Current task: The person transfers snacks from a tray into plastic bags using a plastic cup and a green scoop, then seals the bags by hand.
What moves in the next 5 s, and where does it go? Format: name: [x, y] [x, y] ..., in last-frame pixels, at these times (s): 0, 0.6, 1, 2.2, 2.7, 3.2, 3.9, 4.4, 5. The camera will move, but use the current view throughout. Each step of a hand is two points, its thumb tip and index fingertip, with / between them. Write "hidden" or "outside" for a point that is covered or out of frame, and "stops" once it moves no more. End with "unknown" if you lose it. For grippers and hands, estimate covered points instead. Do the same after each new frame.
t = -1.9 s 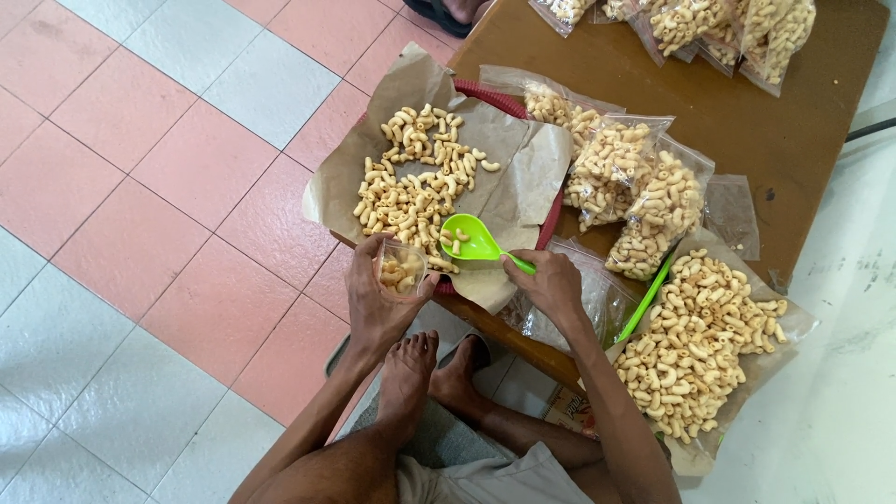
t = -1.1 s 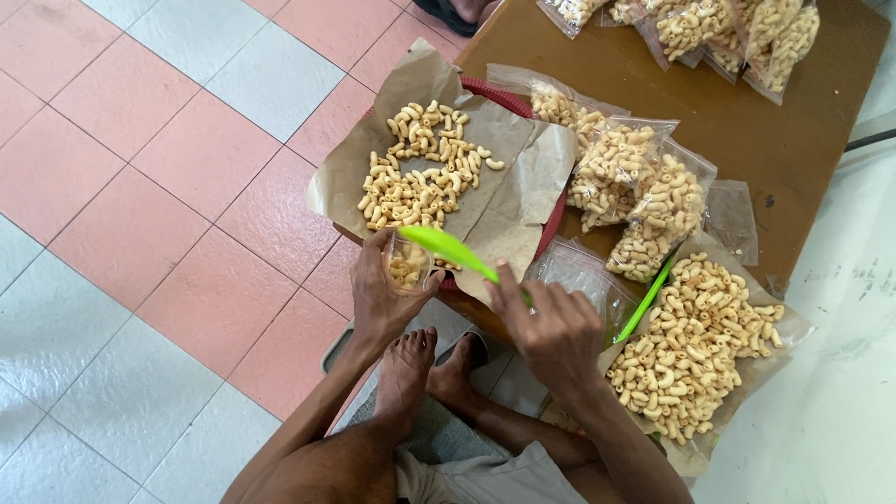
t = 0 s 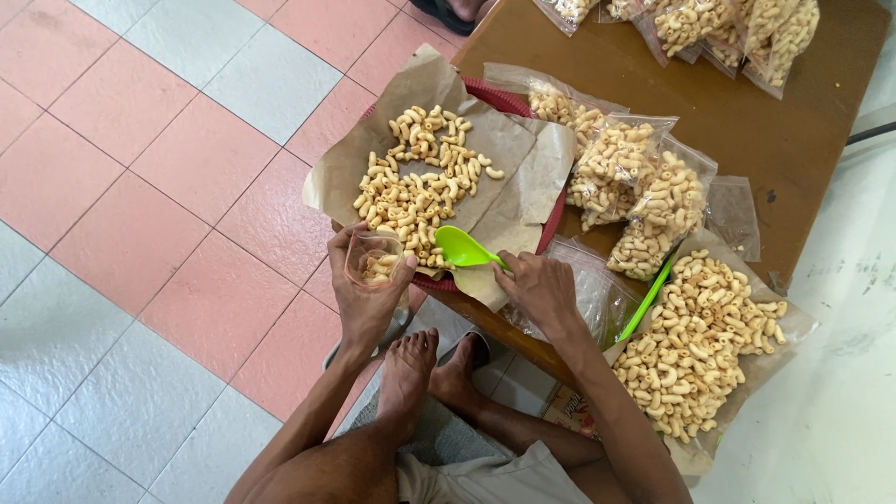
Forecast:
green plastic scoop: [465, 249] [468, 247] [469, 243] [469, 245] [495, 226] [472, 223] [443, 263] [514, 224] [529, 162]
open clear plastic snack bag: [375, 262] [377, 262] [381, 262] [379, 264] [380, 263] [385, 264] [400, 268] [355, 272] [360, 252]
left hand: [419, 259]/[362, 224] [416, 258]/[361, 225] [418, 262]/[363, 226] [419, 265]/[365, 229] [420, 263]/[366, 227] [421, 266]/[367, 230] [443, 270]/[391, 229] [310, 234]/[311, 172] [398, 244]/[364, 211]
right hand: [496, 266]/[504, 259] [500, 260]/[505, 257] [502, 257]/[506, 255] [502, 257]/[505, 256] [524, 243]/[527, 244] [498, 237]/[505, 242] [486, 296]/[490, 273] [549, 253]/[562, 240] [551, 181]/[560, 190]

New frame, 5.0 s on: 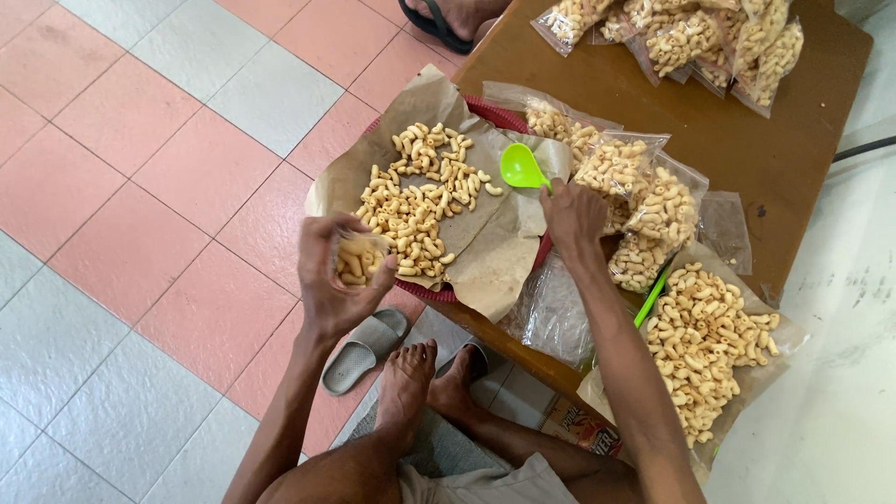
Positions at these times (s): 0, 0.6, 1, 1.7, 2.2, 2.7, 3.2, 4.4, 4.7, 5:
green plastic scoop: [525, 169] [492, 192] [499, 208] [467, 233] [506, 188] [472, 210] [485, 222] [465, 232] [458, 236] [467, 233]
open clear plastic snack bag: [358, 260] [379, 279] [394, 273] [403, 263] [381, 277] [390, 279] [397, 269] [361, 275] [374, 274] [376, 272]
left hand: [396, 253]/[362, 220] [421, 287]/[375, 238] [428, 279]/[385, 231] [437, 267]/[396, 228] [419, 280]/[372, 242] [429, 279]/[387, 244] [426, 279]/[387, 234] [402, 269]/[353, 236] [410, 273]/[366, 238] [413, 273]/[369, 238]
right hand: [547, 188]/[556, 197] [515, 211]/[519, 214] [524, 231]/[525, 232] [515, 266]/[532, 257] [525, 209]/[536, 216] [496, 227]/[501, 231] [521, 251]/[523, 246] [485, 256]/[495, 252] [481, 256]/[487, 256] [493, 258]/[495, 256]

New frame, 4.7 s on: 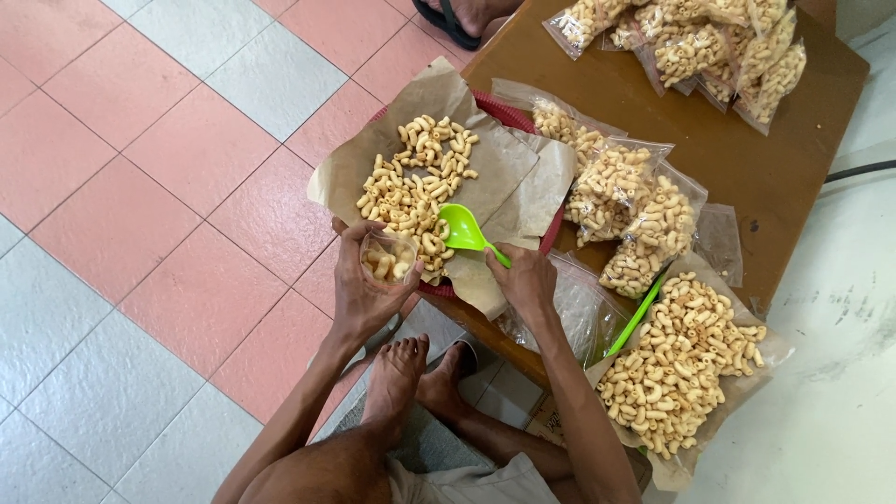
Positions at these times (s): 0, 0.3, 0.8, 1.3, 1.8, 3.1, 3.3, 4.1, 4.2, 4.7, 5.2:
green plastic scoop: [466, 231] [475, 229] [482, 236] [494, 236] [498, 238] [498, 238] [449, 255] [460, 230] [463, 230] [481, 226] [466, 235]
open clear plastic snack bag: [388, 259] [390, 257] [401, 261] [400, 262] [400, 262] [406, 263] [406, 261] [392, 262] stops
left hand: [423, 261]/[383, 222] [426, 261]/[386, 223] [434, 271]/[397, 231] [434, 271]/[393, 230] [433, 272]/[394, 230] [435, 273]/[402, 230] [435, 271]/[400, 227] [424, 262]/[388, 226] stops
right hand: [488, 252]/[493, 252] [499, 254]/[500, 254] [512, 264]/[512, 261] [519, 263]/[521, 262] [526, 268]/[526, 267] [532, 272]/[535, 265] [491, 298]/[500, 280] [479, 251]/[488, 249] [485, 251]/[490, 252] [504, 250]/[508, 249] [491, 259]/[494, 260]

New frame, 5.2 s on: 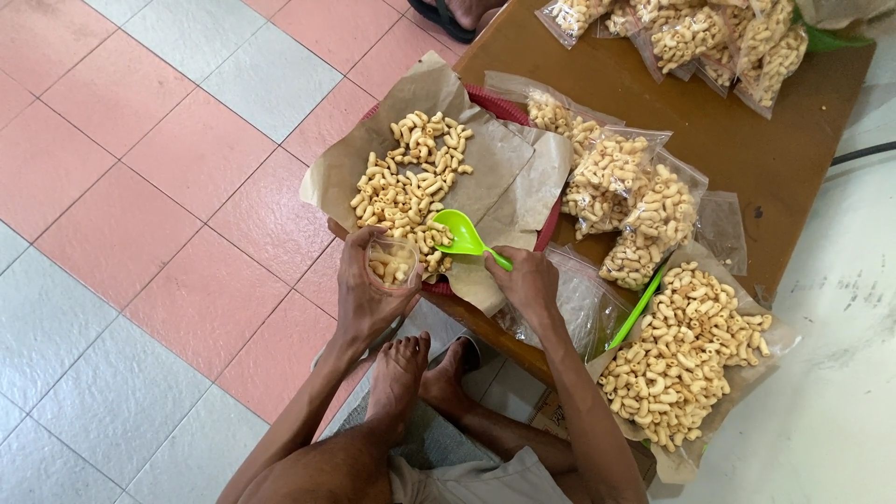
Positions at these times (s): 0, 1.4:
green plastic scoop: [463, 235] [487, 234]
right hand: [489, 258]/[492, 259] [523, 267]/[523, 262]

